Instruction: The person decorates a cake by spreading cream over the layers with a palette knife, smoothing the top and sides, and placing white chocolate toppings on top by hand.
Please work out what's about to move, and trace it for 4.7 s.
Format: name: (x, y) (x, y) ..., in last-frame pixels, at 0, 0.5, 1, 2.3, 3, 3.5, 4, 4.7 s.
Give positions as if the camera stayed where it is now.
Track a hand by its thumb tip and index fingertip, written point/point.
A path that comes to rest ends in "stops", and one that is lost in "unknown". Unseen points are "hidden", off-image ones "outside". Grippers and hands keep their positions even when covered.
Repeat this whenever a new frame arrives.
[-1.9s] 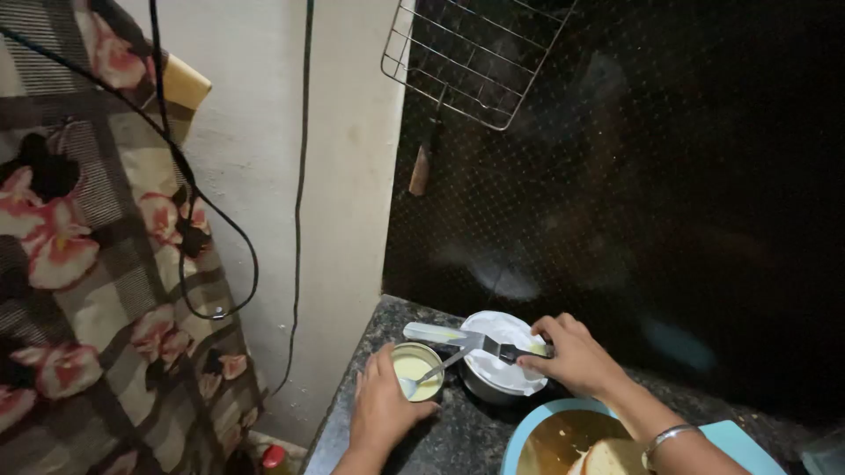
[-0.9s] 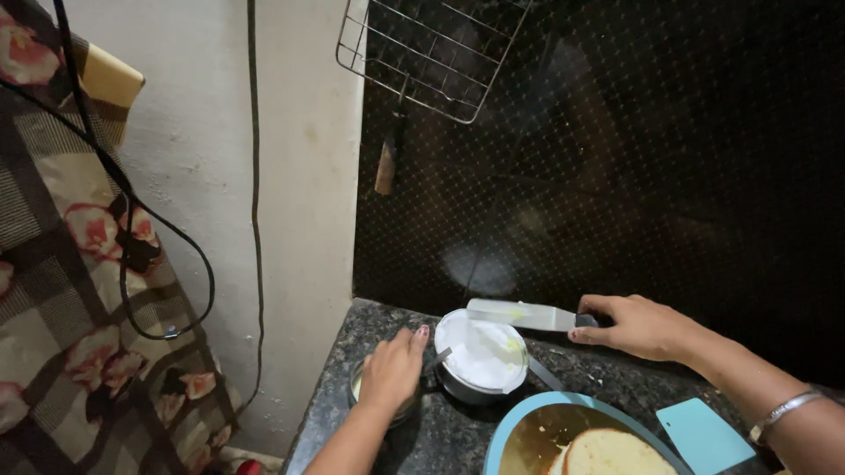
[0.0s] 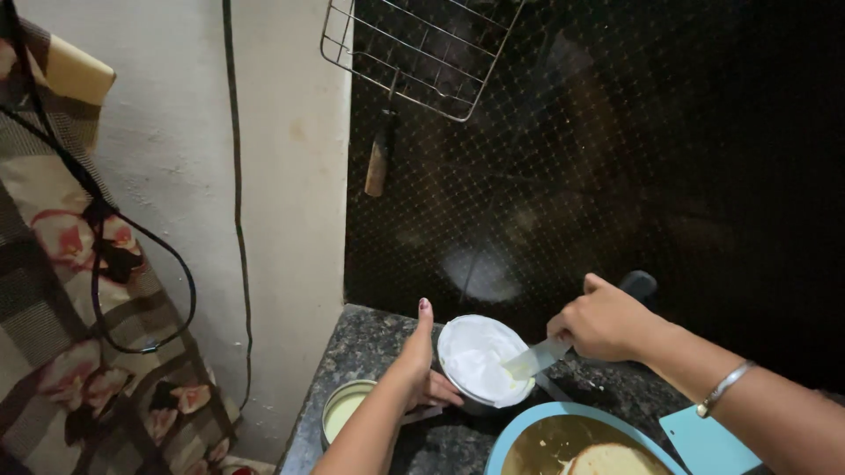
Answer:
palette knife with black handle: (561, 344) (554, 371) (656, 362) outside outside outside outside outside
blue turntable with layered cake: (585, 453) (585, 453) (585, 453) outside outside outside outside outside
left hand: (420, 302)/(425, 331) (410, 299)/(410, 333) (442, 319)/(448, 359) (503, 466)/outside outside outside outside outside
right hand: (580, 335)/(563, 343) (563, 365)/(554, 378) (663, 362)/(649, 382) outside outside outside outside outside

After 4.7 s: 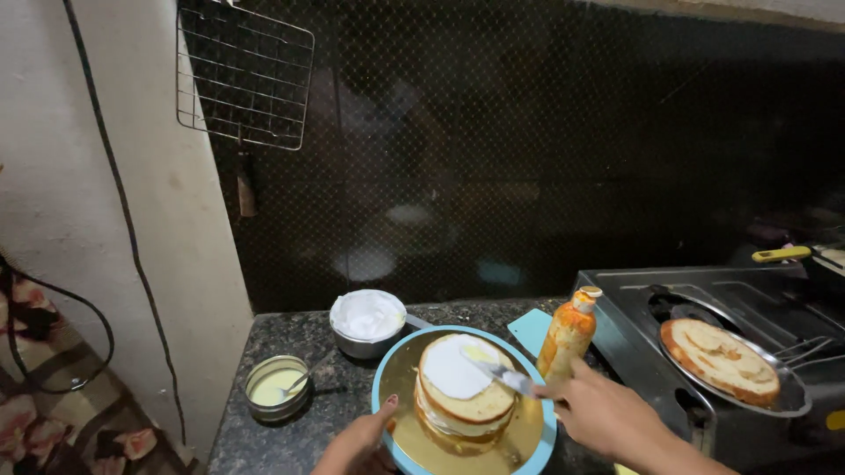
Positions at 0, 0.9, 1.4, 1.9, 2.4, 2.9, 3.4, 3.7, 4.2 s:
palette knife with black handle: (531, 388) (516, 375) (505, 368) (506, 319) (425, 285) (418, 300) (419, 306) (415, 305) (426, 319)
blue turntable with layered cake: (463, 402) (469, 407) (466, 397) (471, 376) stops
left hand: (393, 400)/(396, 433) (391, 383)/(384, 419) (384, 355)/(387, 385) (360, 316)/(368, 343) (311, 284)/(322, 312) (314, 274)/(324, 305) (314, 280)/(332, 311) (304, 283)/(323, 314) (305, 281)/(340, 305)
right hand: (560, 415)/(532, 393) (538, 399)/(508, 373) (528, 394)/(501, 369) (543, 324)/(529, 323) (436, 283)/(423, 286) (431, 295)/(415, 298) (439, 297)/(418, 299) (441, 298)/(414, 300) (431, 309)/(421, 317)

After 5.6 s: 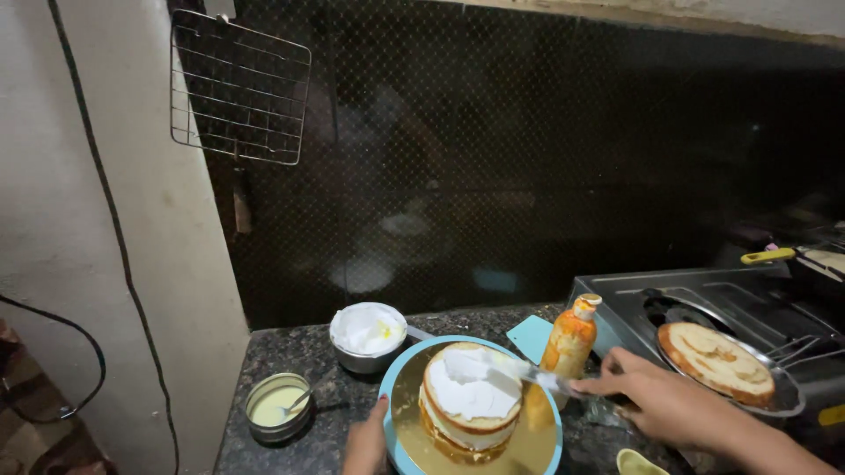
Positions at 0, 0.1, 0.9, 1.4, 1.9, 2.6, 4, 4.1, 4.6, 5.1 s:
palette knife with black handle: (554, 384) (540, 383) (527, 384) (520, 383) (528, 397) (526, 388) (530, 399) (514, 401) (523, 399) (536, 392)
left hand: (385, 396)/(385, 421) (379, 392)/(387, 418) (393, 401)/(395, 421) (391, 398)/(389, 423) (388, 395)/(387, 425) (396, 408)/(413, 418) (390, 398)/(386, 424) (388, 388)/(386, 421) (390, 402)/(388, 436) (401, 414)/(404, 438)
right hand: (638, 421)/(567, 394) (622, 418)/(544, 386) (569, 411)/(515, 377) (555, 407)/(507, 376) (580, 434)/(521, 392) (578, 424)/(526, 392) (600, 425)/(533, 401) (575, 425)/(511, 398) (594, 432)/(533, 402) (605, 425)/(541, 398)

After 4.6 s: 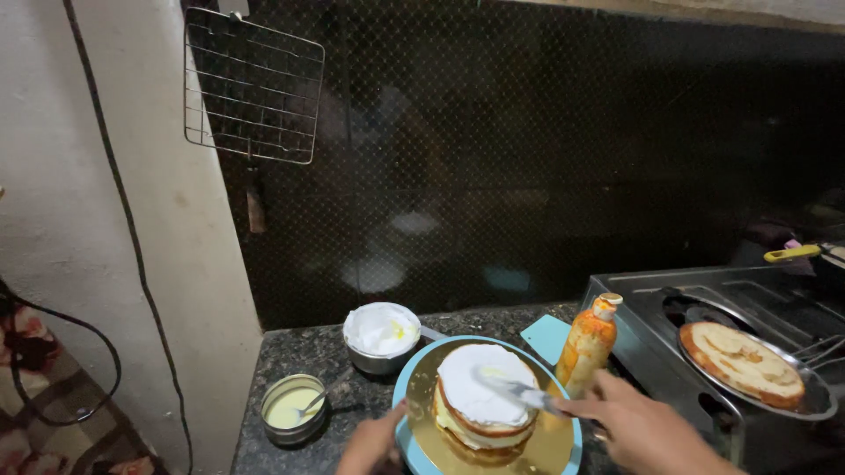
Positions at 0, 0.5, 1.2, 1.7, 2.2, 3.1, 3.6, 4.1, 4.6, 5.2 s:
palette knife with black handle: (541, 400) (554, 391) (554, 401) (461, 294) (369, 305) (381, 315) stops
blue turntable with layered cake: (487, 410) (485, 404) (489, 407) (470, 380) stops
orange-stained bottle: (588, 346) (588, 346) (588, 346) (588, 346) (588, 346) (588, 346) (588, 346) (575, 354) (565, 332) (559, 279)
left hand: (403, 401)/(401, 435) (413, 412)/(416, 436) (397, 381)/(379, 413) (335, 324)/(334, 351) (282, 305)/(285, 333) (387, 285)/(388, 306) (572, 299)/(559, 296) (602, 299)/(592, 290) (554, 275)/(552, 293) (496, 285)/(497, 302)
right hand: (616, 434)/(552, 402) (626, 425)/(558, 397) (600, 441)/(562, 407) (468, 320)/(461, 297) (395, 326)/(383, 311) (463, 270)/(466, 240) (575, 289)/(617, 259) (565, 338)/(586, 306) (549, 350)/(568, 310) (539, 318)/(518, 273)

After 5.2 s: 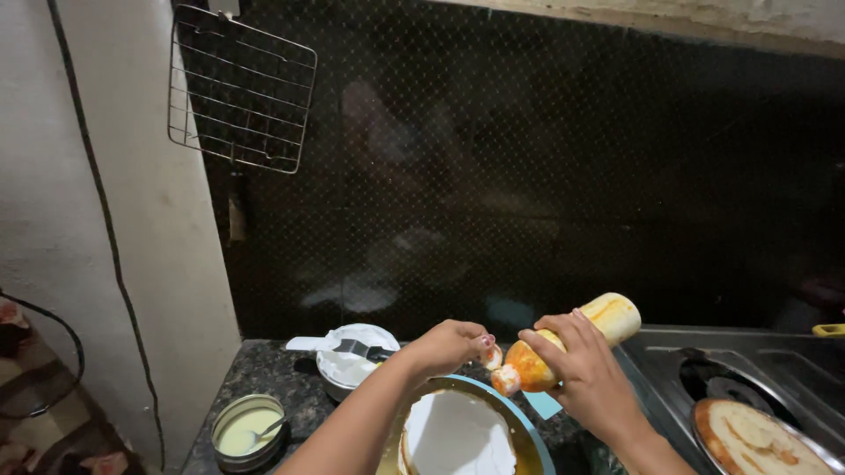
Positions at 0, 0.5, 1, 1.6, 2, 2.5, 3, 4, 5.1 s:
palette knife with black handle: (357, 348) (357, 348) (357, 348) (357, 348) (357, 348) (357, 348) (350, 347) (396, 341) (522, 468)
blue turntable with layered cake: (458, 438) (458, 438) (458, 438) (458, 438) (458, 438) (458, 438) (458, 438) (458, 438) (463, 466)
orange-stained bottle: (568, 343) (552, 340) (526, 355) (539, 359) (497, 333) (490, 332) (498, 336) stops
left hand: (495, 336)/(494, 354) (471, 344)/(476, 361) (498, 312)/(501, 303) (519, 316)/(516, 295) (438, 311)/(425, 287) (293, 309)/(313, 341) (260, 324)/(283, 347) (286, 324)/(329, 338) (345, 409)/(381, 427)
right hand: (539, 385)/(519, 329) (532, 381)/(498, 331) (510, 389)/(524, 325) (507, 374)/(522, 323) (485, 333)/(503, 297) (494, 347)/(514, 338) (371, 365)/(363, 337) (397, 344)/(417, 338) outside/(543, 468)

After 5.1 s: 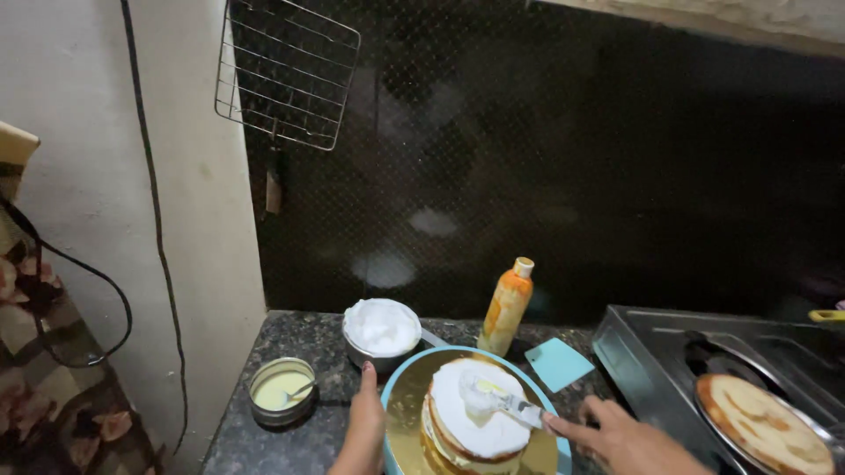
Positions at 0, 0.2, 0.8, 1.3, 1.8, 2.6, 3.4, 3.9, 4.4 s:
palette knife with black handle: (533, 416) (566, 408) (544, 431) (545, 414) (545, 427) (537, 451) (527, 415) (537, 405) (539, 407)
left hand: (368, 369)/(399, 387) (365, 377)/(398, 398) (378, 392)/(390, 410) (386, 385)/(396, 405) (397, 389)/(400, 415) (401, 401)/(410, 429) (393, 389)/(390, 417) (397, 403)/(401, 426) (398, 398)/(396, 436)
right hand: (590, 471)/(550, 421) (620, 446)/(580, 421) (590, 461)/(543, 419) (572, 434)/(549, 416) (575, 448)/(531, 415) outside/(549, 451) (549, 437)/(525, 415) (572, 437)/(532, 397) (565, 437)/(531, 397)

